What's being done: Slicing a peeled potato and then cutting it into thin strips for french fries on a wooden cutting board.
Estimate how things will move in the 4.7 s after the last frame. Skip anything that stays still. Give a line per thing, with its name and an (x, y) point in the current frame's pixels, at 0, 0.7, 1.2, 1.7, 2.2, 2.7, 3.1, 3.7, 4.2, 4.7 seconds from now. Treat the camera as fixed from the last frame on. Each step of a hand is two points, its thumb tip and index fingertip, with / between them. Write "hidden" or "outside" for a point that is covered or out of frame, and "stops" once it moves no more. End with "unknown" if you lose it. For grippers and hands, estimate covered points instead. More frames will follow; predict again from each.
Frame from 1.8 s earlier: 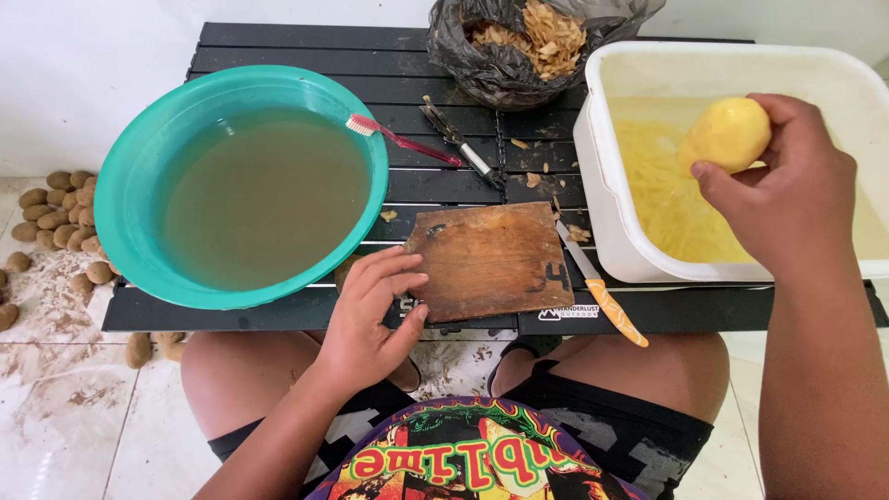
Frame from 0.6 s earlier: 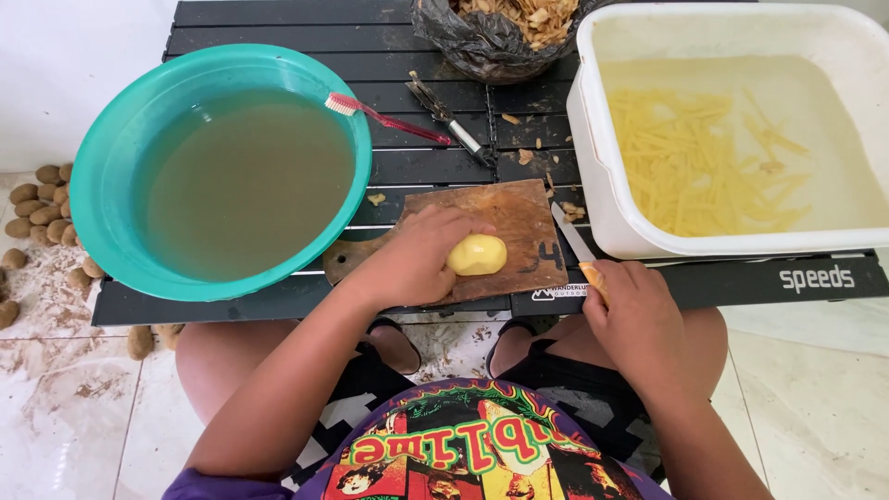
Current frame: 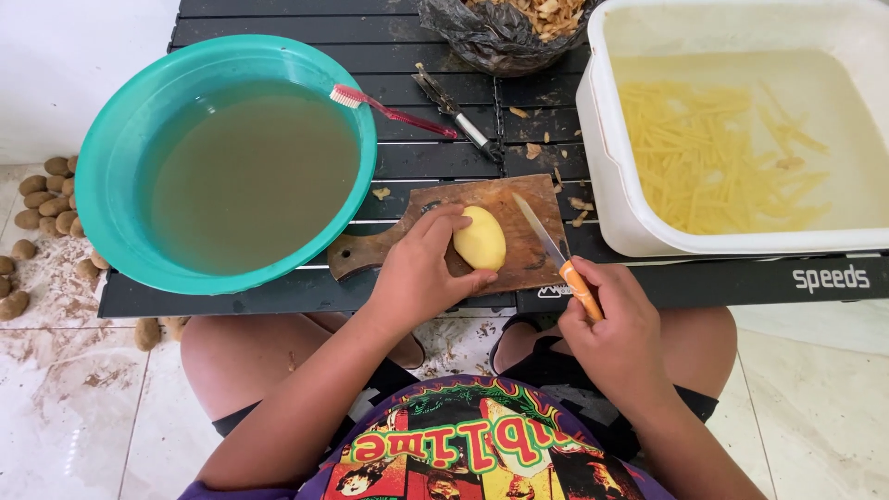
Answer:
orange-handled knife: (560, 261) (525, 266) (514, 269) (509, 263) (508, 262) (506, 261) (506, 258) (500, 249) (501, 258) (504, 250)
right hand: (576, 296)/(576, 256) (540, 313)/(540, 272) (529, 324)/(530, 279) (527, 325)/(525, 280) (527, 321)/(524, 277) (524, 323)/(521, 276) (525, 324)/(522, 275) (520, 303)/(511, 263) (516, 324)/(516, 271) (524, 307)/(519, 262)

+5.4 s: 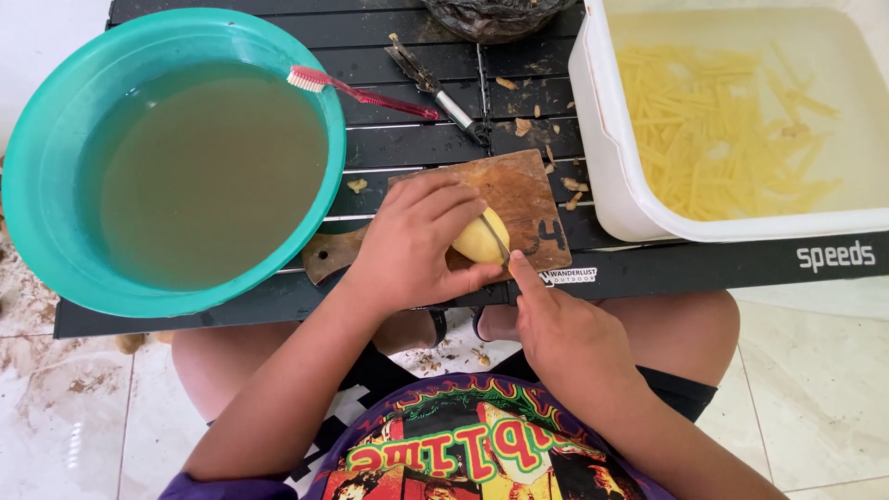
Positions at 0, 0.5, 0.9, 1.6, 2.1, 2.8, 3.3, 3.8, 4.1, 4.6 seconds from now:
orange-handled knife: (501, 249) (492, 249) (501, 256) (494, 253) (518, 240) (516, 239) (511, 241) (515, 239) stops
left hand: (502, 269)/(482, 208) (492, 277)/(465, 213) (504, 274)/(474, 216) (499, 265)/(464, 215) (504, 127)/(479, 152) (514, 161)/(483, 166) (531, 164)/(481, 164) (526, 253)/(509, 204) (534, 271)/(502, 209) (503, 264)/(502, 208)
right hand: (523, 306)/(518, 256) (491, 324)/(504, 254) (519, 312)/(514, 260) (519, 316)/(499, 257) (534, 260)/(549, 261) (542, 277)/(554, 254) (549, 271)/(548, 251) (553, 262)/(551, 251) (547, 264)/(551, 253) (504, 323)/(551, 263)

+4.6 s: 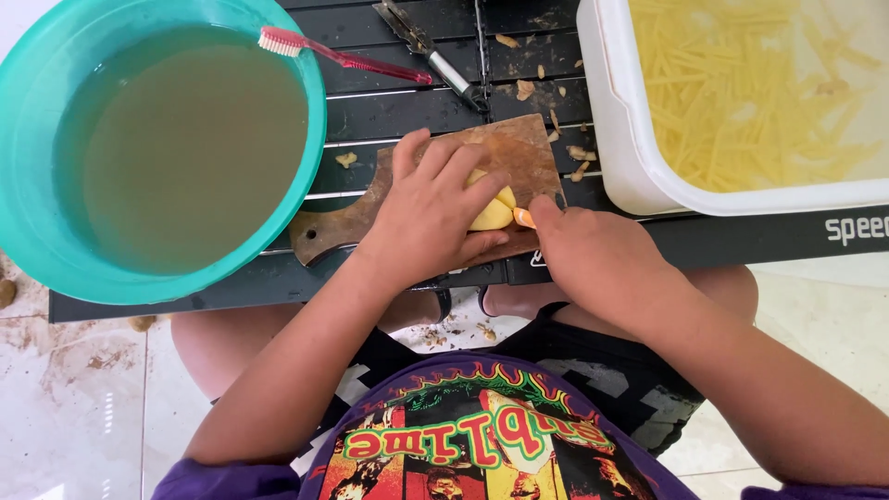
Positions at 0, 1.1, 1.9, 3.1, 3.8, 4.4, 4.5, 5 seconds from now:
peeled potato: (488, 203) (501, 200) (494, 198) (447, 245) (449, 163) (469, 159) (464, 163) (458, 152)
peeled potato half: hidden hidden hidden (500, 182) (474, 161) (499, 148) (493, 158) (485, 161)
orange-handled knife: (520, 215) (535, 230) (584, 222) (531, 153) (537, 181) stops
left hand: (501, 242)/(498, 181) (500, 228)/(499, 184) (483, 230)/(491, 187) (459, 262)/(466, 229) (471, 197)/(433, 132) (464, 181)/(448, 125) (459, 181)/(443, 125) (452, 159)/(436, 105)
right hand: (502, 303)/(553, 239) (572, 268)/(572, 249) (608, 258)/(616, 240) (511, 197)/(531, 164) (489, 178)/(493, 150) (509, 176)/(526, 127) (507, 189)/(523, 138) (491, 190)/(509, 135)

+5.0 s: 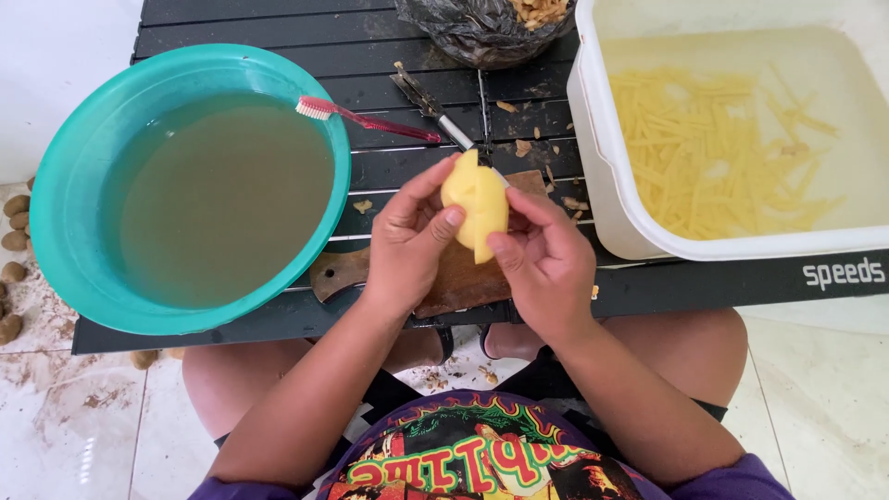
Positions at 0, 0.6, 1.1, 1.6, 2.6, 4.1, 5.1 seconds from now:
peeled potato: (468, 203) (485, 200) (485, 206) (446, 195) (459, 203) (467, 230) (457, 234)
peeled potato half: (492, 211) (510, 185) (509, 195) (502, 206) (506, 220) (495, 228) (483, 248)
left hand: (462, 209)/(449, 163) (481, 220)/(469, 168) (481, 223)/(467, 173) (425, 203)/(423, 162) (445, 224)/(433, 168) (477, 262)/(455, 192) (469, 263)/(447, 186)
right hand: (498, 236)/(513, 190) (517, 216)/(534, 174) (517, 224)/(526, 185) (538, 215)/(527, 180) (521, 245)/(540, 188) (495, 265)/(519, 210) (485, 277)/(501, 221)

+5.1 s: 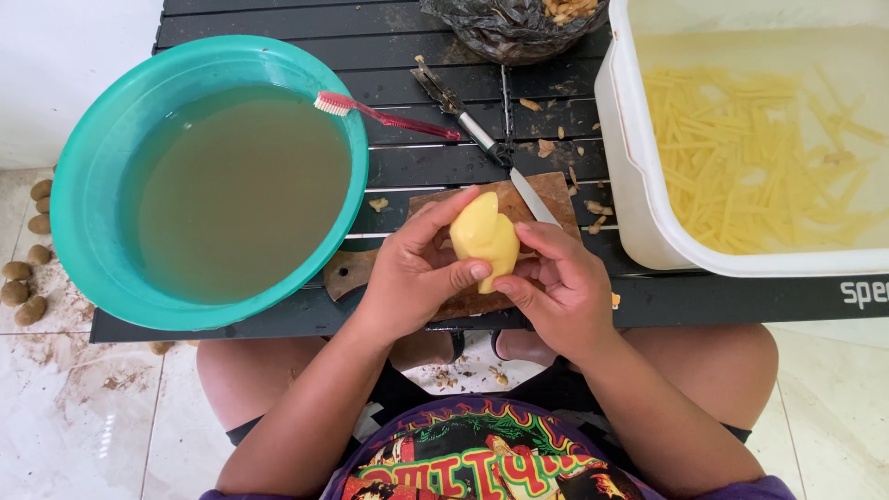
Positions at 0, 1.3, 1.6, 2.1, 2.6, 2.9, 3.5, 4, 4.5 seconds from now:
peeled potato: (476, 239) (479, 267) (472, 257) stops
peeled potato half: (503, 253) (564, 195) stops
orange-handled knife: (554, 226) (551, 233) (563, 242) (529, 265) (511, 284) (512, 283) (506, 284) (513, 296) (529, 281)
left hand: (489, 269)/(468, 188) (466, 275)/(495, 256) (481, 290)/(468, 237) (482, 285)/(469, 241) (481, 284)/(464, 243) (485, 283)/(465, 241) (487, 284)/(464, 242) (486, 282)/(463, 241) (479, 282)/(462, 241)
right hand: (503, 283)/(523, 226) (557, 257)/(567, 229) (584, 274)/(579, 240) (540, 308)/(540, 266) (532, 332)/(524, 291) (532, 337)/(523, 290) (528, 345)/(518, 293) (533, 350)/(524, 304) (542, 328)/(541, 284)

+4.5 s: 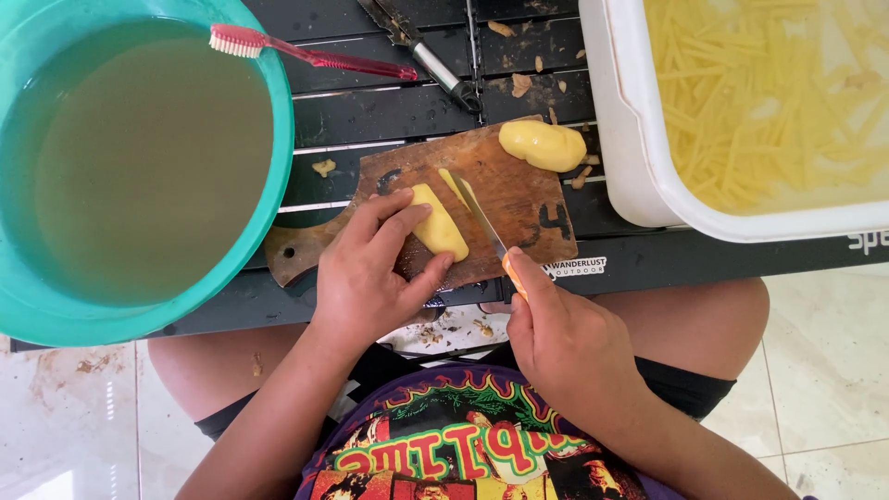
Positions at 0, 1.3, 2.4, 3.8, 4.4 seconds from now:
orange-handled knife: (501, 251) (466, 251) (456, 239) (473, 267) (459, 255)
right hand: (518, 302)/(515, 255) (490, 313)/(479, 257) (481, 307)/(467, 246) (497, 320)/(488, 273) (485, 323)/(473, 265)

